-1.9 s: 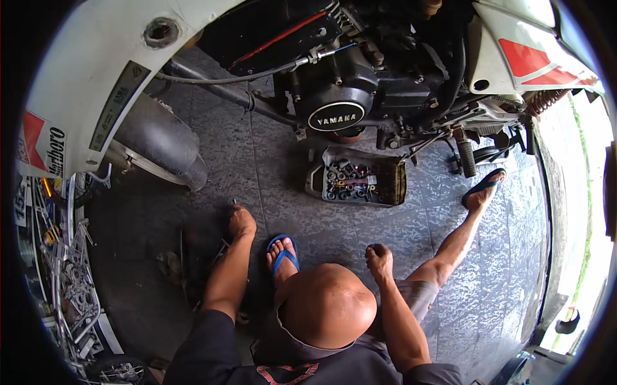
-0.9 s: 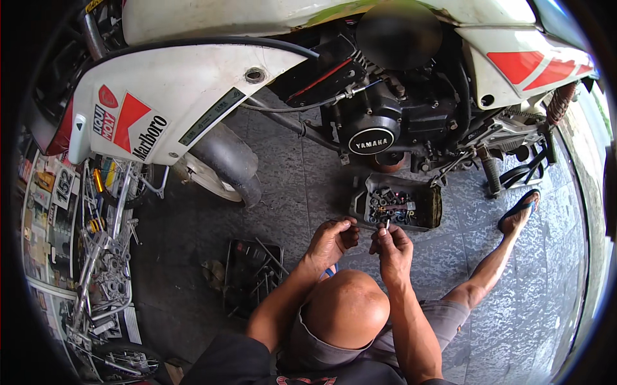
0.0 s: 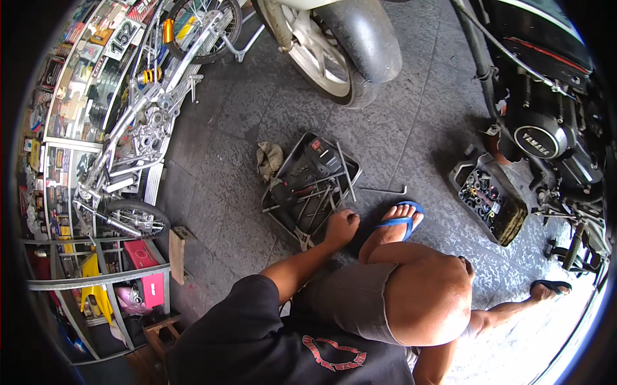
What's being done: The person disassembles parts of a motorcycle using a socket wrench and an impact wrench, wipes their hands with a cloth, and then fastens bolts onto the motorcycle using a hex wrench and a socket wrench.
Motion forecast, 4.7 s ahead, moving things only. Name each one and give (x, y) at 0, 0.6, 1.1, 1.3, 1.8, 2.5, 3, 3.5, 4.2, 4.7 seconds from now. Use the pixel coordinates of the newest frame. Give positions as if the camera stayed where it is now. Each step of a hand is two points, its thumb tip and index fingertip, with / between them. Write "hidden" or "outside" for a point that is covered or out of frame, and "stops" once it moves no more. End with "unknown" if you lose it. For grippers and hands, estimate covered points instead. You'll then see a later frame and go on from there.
metal socket wrench: hidden hidden (321, 201) (374, 181) (495, 45) outside (486, 14) (475, 17) (465, 5) hidden
left hand: (357, 214)/(355, 216) (310, 179)/(306, 170) (327, 202)/(322, 196) (383, 169)/(377, 167) outside outside outside outside (505, 13)/outside (520, 51)/outside
right hand: (464, 259)/(460, 258) (472, 264)/(467, 264) (462, 253)/(459, 250) (453, 215)/(451, 207) (513, 125)/(513, 115) (448, 41)/(434, 43) (469, 65)/(455, 71) (461, 42)/(450, 57) (461, 22)/(438, 27) (459, 13)/(432, 19)

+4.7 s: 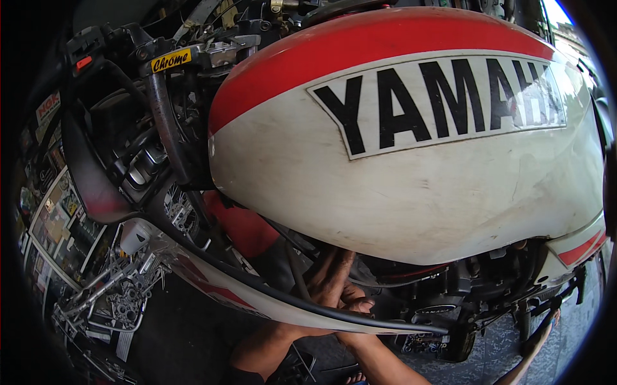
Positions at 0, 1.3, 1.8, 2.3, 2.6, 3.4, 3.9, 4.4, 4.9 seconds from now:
metal socket wrench: hidden (357, 297) (408, 308) (383, 307) (368, 316) (411, 289) (458, 264) (425, 286) (438, 277)
left hand: (368, 309)/(350, 242) (350, 242)/(359, 236) (354, 245)/(355, 228) (354, 246)/(360, 225) (348, 237)/(349, 221) (368, 229)/(371, 222) (367, 222)/(374, 218) (367, 234)/(368, 224) (373, 239)/(375, 228)
right hand: (332, 287)/(320, 286) (367, 294)/(364, 281) (385, 307)/(395, 271) (378, 303)/(386, 282) (346, 306)/(375, 259) (411, 316)/(429, 300) (470, 275)/(471, 265) (435, 309)/(436, 299) (448, 290)/(448, 284)

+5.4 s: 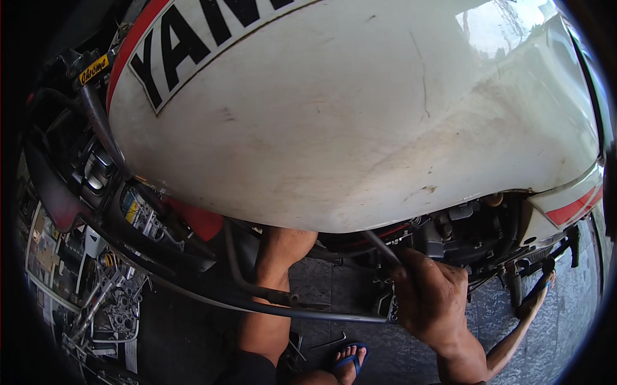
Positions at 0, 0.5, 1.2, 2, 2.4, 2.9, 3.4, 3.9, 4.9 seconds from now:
metal socket wrench: (386, 250) (382, 258) (309, 273) (279, 271) (278, 267) (277, 274) (336, 316) (352, 328) (309, 288)
left hand: (316, 205)/(314, 194) (312, 213)/(313, 199) (289, 215)/(291, 211) (261, 242)/(274, 224) (266, 245)/(281, 226) (245, 247)/(261, 222) (296, 278)/(328, 298) (317, 290)/(343, 312) (338, 322)/(344, 325)
right hand: (398, 272)/(404, 254) (400, 282)/(409, 263) (323, 322)/(315, 311) (278, 317)/(272, 306) (270, 304)/(267, 305) (284, 321)/(278, 312) (362, 351)/(366, 336) (371, 357)/(378, 345) (361, 342)/(365, 333)

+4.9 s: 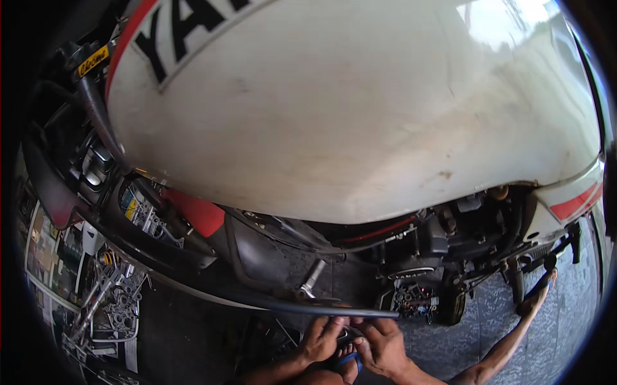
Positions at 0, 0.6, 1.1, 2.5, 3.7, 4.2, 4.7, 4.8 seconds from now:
metal socket wrench: (311, 284) (288, 236) (280, 227) (262, 220) (269, 217) (265, 221) (268, 227) (274, 211)
left hand: (340, 317)/(346, 321) (292, 244)/(291, 265) (287, 227)/(281, 249) (252, 247)/(249, 236) (240, 263)/(244, 233) (235, 247)/(256, 227) (239, 266)/(250, 235) (237, 270)/(242, 239)
right hand: (363, 337)/(367, 328) (347, 215)/(341, 201) (315, 193)/(310, 175) (314, 189)/(310, 170) (309, 194)/(300, 169) (308, 207)/(313, 188) (315, 202)/(318, 191) (315, 205)/(308, 185)

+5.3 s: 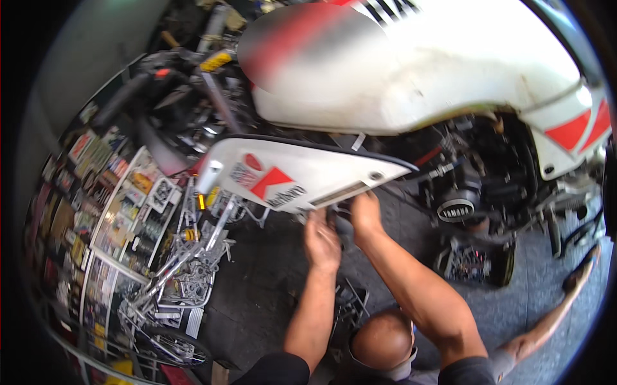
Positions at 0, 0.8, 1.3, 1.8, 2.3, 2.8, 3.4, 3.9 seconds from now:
metal socket wrench: (355, 148) (345, 143) hidden hidden hidden hidden (365, 202) (344, 202)
white motorcycle fairing with stickers: (299, 175) (299, 175) (299, 175) (277, 175) (281, 176) (287, 181) (298, 176) (298, 176)
left hand: (310, 213)/(318, 197) (150, 83)/(128, 96) (149, 79)/(128, 94) (382, 207)/(365, 156) (389, 186)/(366, 164) (398, 196)/(373, 172) (371, 233)/(369, 233) (338, 207)/(352, 206)
right hand: (357, 181)/(342, 187) (323, 162)/(312, 163) (333, 164)/(326, 169) (350, 158)/(331, 156) (351, 169)/(337, 162) (373, 152)/(358, 156) (368, 149)/(359, 156) (355, 146)/(351, 161)

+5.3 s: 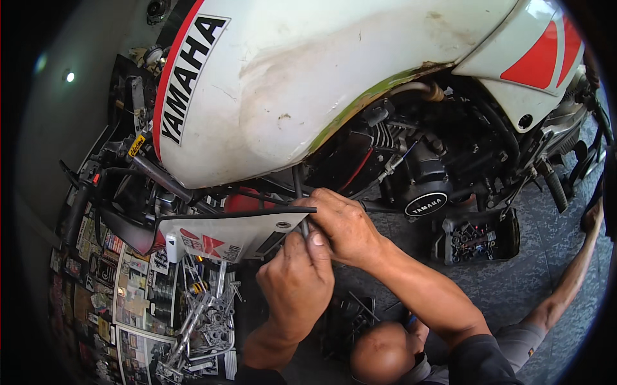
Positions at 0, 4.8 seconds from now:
right hand: (310, 227)/(300, 207) (324, 248)/(312, 224)

